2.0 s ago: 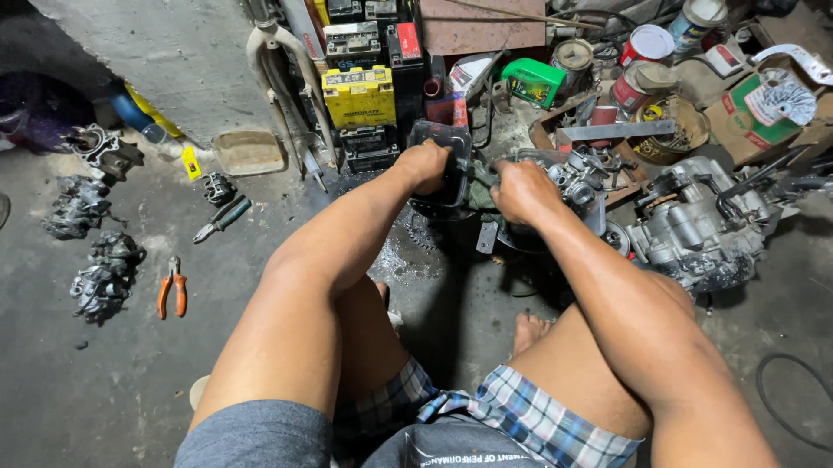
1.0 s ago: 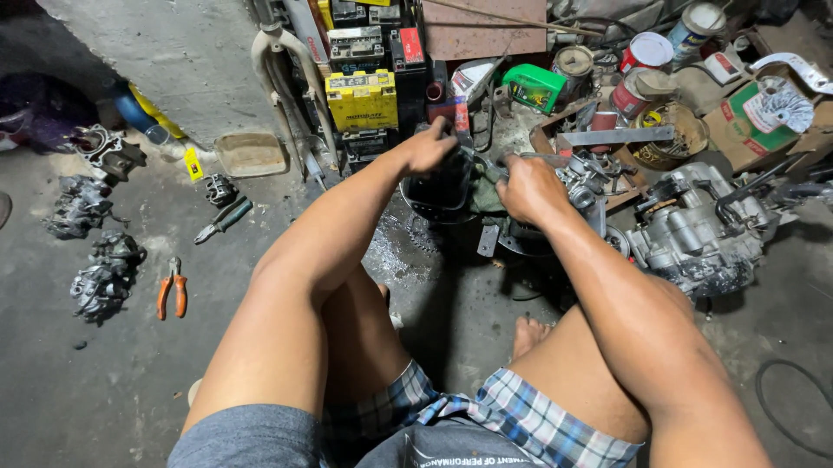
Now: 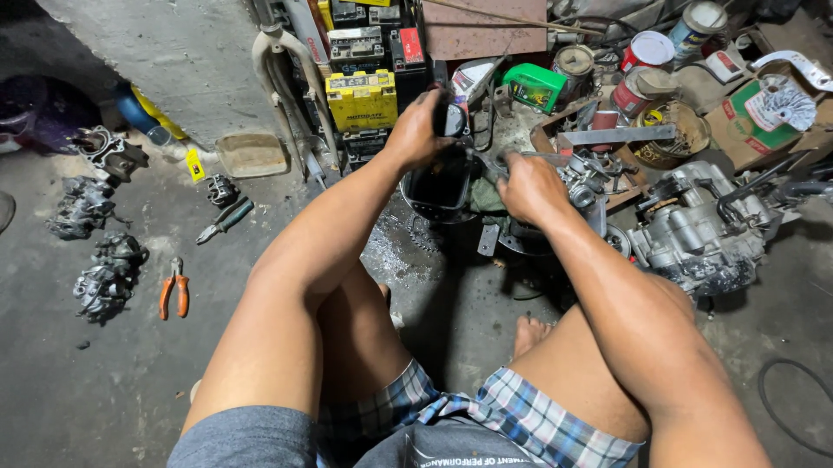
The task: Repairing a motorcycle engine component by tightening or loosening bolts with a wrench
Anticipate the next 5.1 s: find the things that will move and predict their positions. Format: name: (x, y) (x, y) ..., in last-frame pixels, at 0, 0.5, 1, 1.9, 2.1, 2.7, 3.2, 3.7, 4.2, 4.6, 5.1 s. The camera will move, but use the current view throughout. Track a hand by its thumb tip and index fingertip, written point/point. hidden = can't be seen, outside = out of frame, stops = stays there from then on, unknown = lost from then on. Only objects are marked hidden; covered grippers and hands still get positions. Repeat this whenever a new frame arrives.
small cleaning brush with metal ferrule: (492, 161) (496, 142) (496, 136) (493, 133) (496, 114) (504, 111) (604, 117) (631, 142) (592, 150) (517, 165) (487, 154)
round black metal engine part: (449, 120) (450, 112) (447, 109) (457, 110) (457, 109) (461, 111) (527, 152) (570, 210) (570, 211) hidden hidden
left hand: (453, 143)/(446, 95) (452, 135)/(438, 88) (454, 133)/(434, 87) (460, 135)/(448, 88) (461, 134)/(447, 88) (464, 135)/(449, 89) (529, 137)/(526, 141) (563, 184)/(574, 169) (454, 114)/(452, 112) (435, 157)/(436, 160) (438, 187)/(444, 185)
right hand: (500, 183)/(509, 170) (506, 156)/(502, 128) (508, 151)/(500, 132) (515, 151)/(508, 127) (523, 140)/(515, 113) (532, 138)/(527, 113) (626, 150)/(628, 132) (654, 166)/(653, 154) (620, 177)/(622, 154) (538, 180)/(537, 163) (507, 172)/(511, 157)

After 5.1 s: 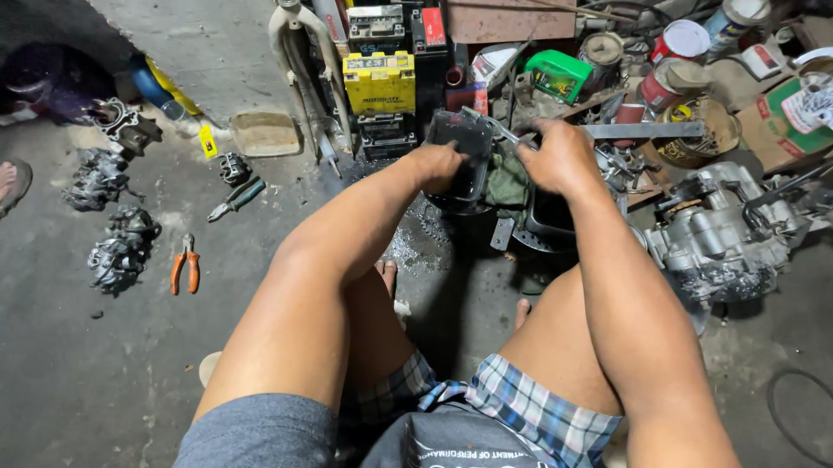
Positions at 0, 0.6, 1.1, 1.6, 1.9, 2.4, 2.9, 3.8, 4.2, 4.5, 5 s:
left hand: (450, 165)/(457, 163) (450, 178)/(448, 173) (461, 150)/(455, 150) (455, 144)/(454, 143) (455, 144)/(455, 144) (455, 145)/(456, 146) (453, 139)/(451, 143) (456, 138)/(454, 142) (455, 133)/(452, 144) (457, 134)/(460, 145) (452, 135)/(453, 141)

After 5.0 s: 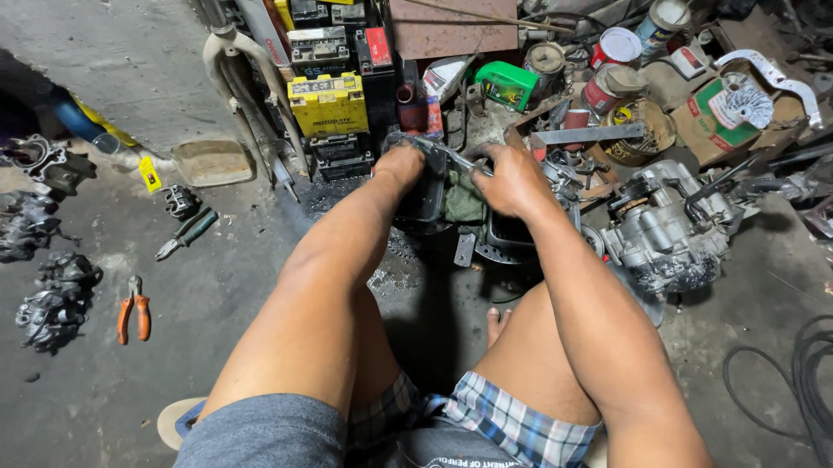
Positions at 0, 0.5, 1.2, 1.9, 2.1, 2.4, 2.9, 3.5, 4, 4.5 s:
left hand: (411, 158)/(413, 164) (405, 156)/(408, 165) (425, 151)/(425, 162) (430, 165)/(428, 173) (427, 168)/(423, 172) (425, 167)/(419, 174) (433, 172)/(427, 179) (428, 180)/(425, 188) (425, 192)/(425, 191) (428, 184)/(426, 189)

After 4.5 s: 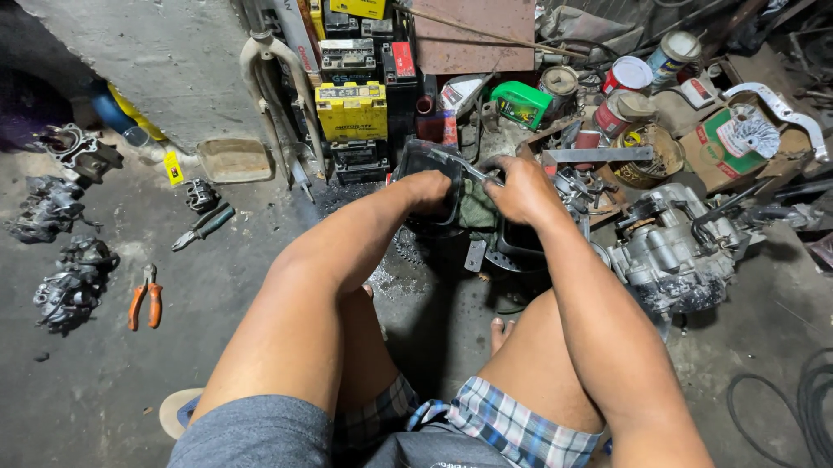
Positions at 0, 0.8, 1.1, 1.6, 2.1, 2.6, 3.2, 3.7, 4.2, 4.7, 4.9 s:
left hand: (442, 192)/(440, 196) (435, 203)/(431, 194) (437, 214)/(433, 204) (437, 208)/(436, 205) (431, 188)/(428, 192) (428, 192)/(425, 190) (429, 189)/(427, 190) (434, 182)/(428, 185) (433, 186)/(427, 189) (434, 178)/(428, 188) (429, 175)/(424, 186)

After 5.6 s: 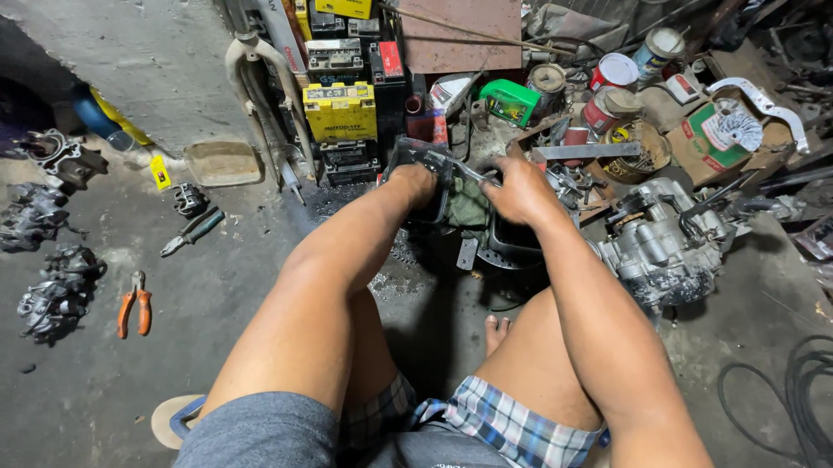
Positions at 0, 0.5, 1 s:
left hand: (429, 178)/(426, 182) (425, 192)/(425, 183) (420, 188)/(407, 173)
right hand: (494, 187)/(490, 172) (491, 185)/(487, 173) (484, 204)/(488, 193)

